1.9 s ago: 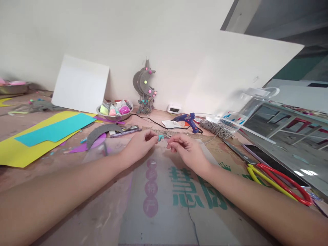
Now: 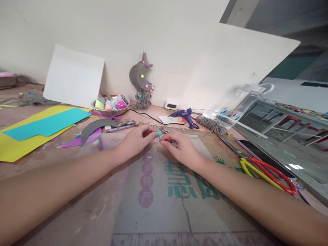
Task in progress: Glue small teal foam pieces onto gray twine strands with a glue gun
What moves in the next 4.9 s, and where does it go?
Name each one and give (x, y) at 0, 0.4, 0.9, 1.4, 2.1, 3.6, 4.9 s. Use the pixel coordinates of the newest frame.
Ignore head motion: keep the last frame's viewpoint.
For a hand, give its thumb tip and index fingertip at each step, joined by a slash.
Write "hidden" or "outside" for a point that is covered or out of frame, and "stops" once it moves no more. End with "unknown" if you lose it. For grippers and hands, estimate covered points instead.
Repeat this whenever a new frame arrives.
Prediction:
blue hot glue gun: (186, 115) (186, 115) (186, 115) (184, 114) (182, 113) (186, 123) hidden
gray twine strand with teal foam pieces: (159, 134) (159, 132) (157, 130) (158, 131) (158, 131) (158, 130) (156, 127)
left hand: (157, 133)/(154, 138) (156, 132)/(155, 137) (156, 131)/(154, 136) (155, 132)/(154, 136) (155, 132)/(154, 136) (158, 130)/(155, 133) (155, 126)/(152, 131)
right hand: (163, 141)/(161, 143) (164, 138)/(162, 138) (199, 113)/(198, 120) unknown

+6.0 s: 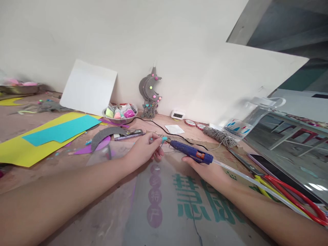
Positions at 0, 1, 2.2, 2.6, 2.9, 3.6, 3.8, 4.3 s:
blue hot glue gun: (193, 152) (193, 153) (193, 153) (194, 153) (194, 153) (194, 151) (203, 138) (192, 122)
right hand: (184, 157)/(185, 155) (184, 157)/(184, 155) (184, 157)/(185, 156) (184, 157)/(185, 155) (185, 157)/(186, 155) (185, 154)/(184, 151) (195, 141)/(193, 149) (188, 125)/(191, 126)

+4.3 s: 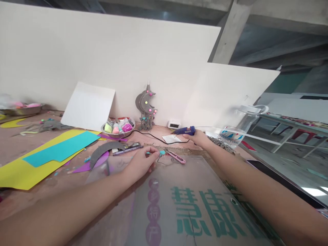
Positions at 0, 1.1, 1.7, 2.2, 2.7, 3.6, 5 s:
gray twine strand with teal foam pieces: (162, 152) (163, 152) (161, 150) (164, 151) (165, 154) (163, 160) (163, 161)
left hand: (161, 151)/(159, 156) (162, 153)/(160, 156) (162, 156)/(160, 160) (169, 164)/(167, 157) (163, 157)/(161, 164) (160, 153)/(160, 158) (159, 161)/(162, 160)
right hand: (184, 135)/(186, 135) (165, 159)/(160, 158) (165, 153)/(162, 154) (169, 152)/(167, 154) (170, 154)/(169, 155) (167, 160)/(167, 162) (166, 160)/(165, 162)

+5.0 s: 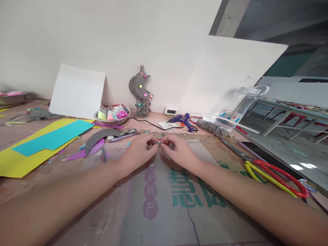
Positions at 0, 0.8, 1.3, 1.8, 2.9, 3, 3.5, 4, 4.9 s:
left hand: (156, 145)/(159, 144) (159, 144)/(157, 146) (159, 145)/(159, 148) (159, 145)/(157, 148) (156, 142)/(159, 141) (155, 143)/(159, 142) (158, 143)/(159, 145) (160, 148)/(161, 145) (149, 133)/(150, 141)
right hand: (162, 144)/(162, 146) (163, 141)/(164, 147) (162, 143)/(161, 144) (171, 132)/(170, 130) (163, 141)/(163, 144) (163, 141)/(162, 144) (161, 143)/(160, 143) (162, 141)/(163, 144) (166, 136)/(166, 142)

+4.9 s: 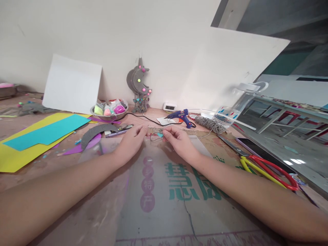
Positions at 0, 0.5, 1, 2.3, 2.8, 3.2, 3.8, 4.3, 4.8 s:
gray twine strand with teal foam pieces: (159, 135) (158, 137) (158, 139) (158, 135) (158, 135) (160, 132) (164, 129) (162, 130) (160, 132)
left hand: (147, 128)/(148, 136) (156, 138)/(158, 137) (155, 137)/(156, 139) (154, 136)/(155, 139) (155, 135)/(156, 138) (151, 131)/(156, 132) (151, 133)/(153, 132) (151, 135)/(153, 135) (152, 128)/(156, 131)
right hand: (164, 131)/(164, 137) (162, 134)/(163, 140) (160, 136)/(162, 141) (162, 135)/(163, 143) (162, 135)/(162, 142) (165, 131)/(166, 139) (169, 126)/(169, 136) (167, 129)/(167, 137) (165, 131)/(165, 138)

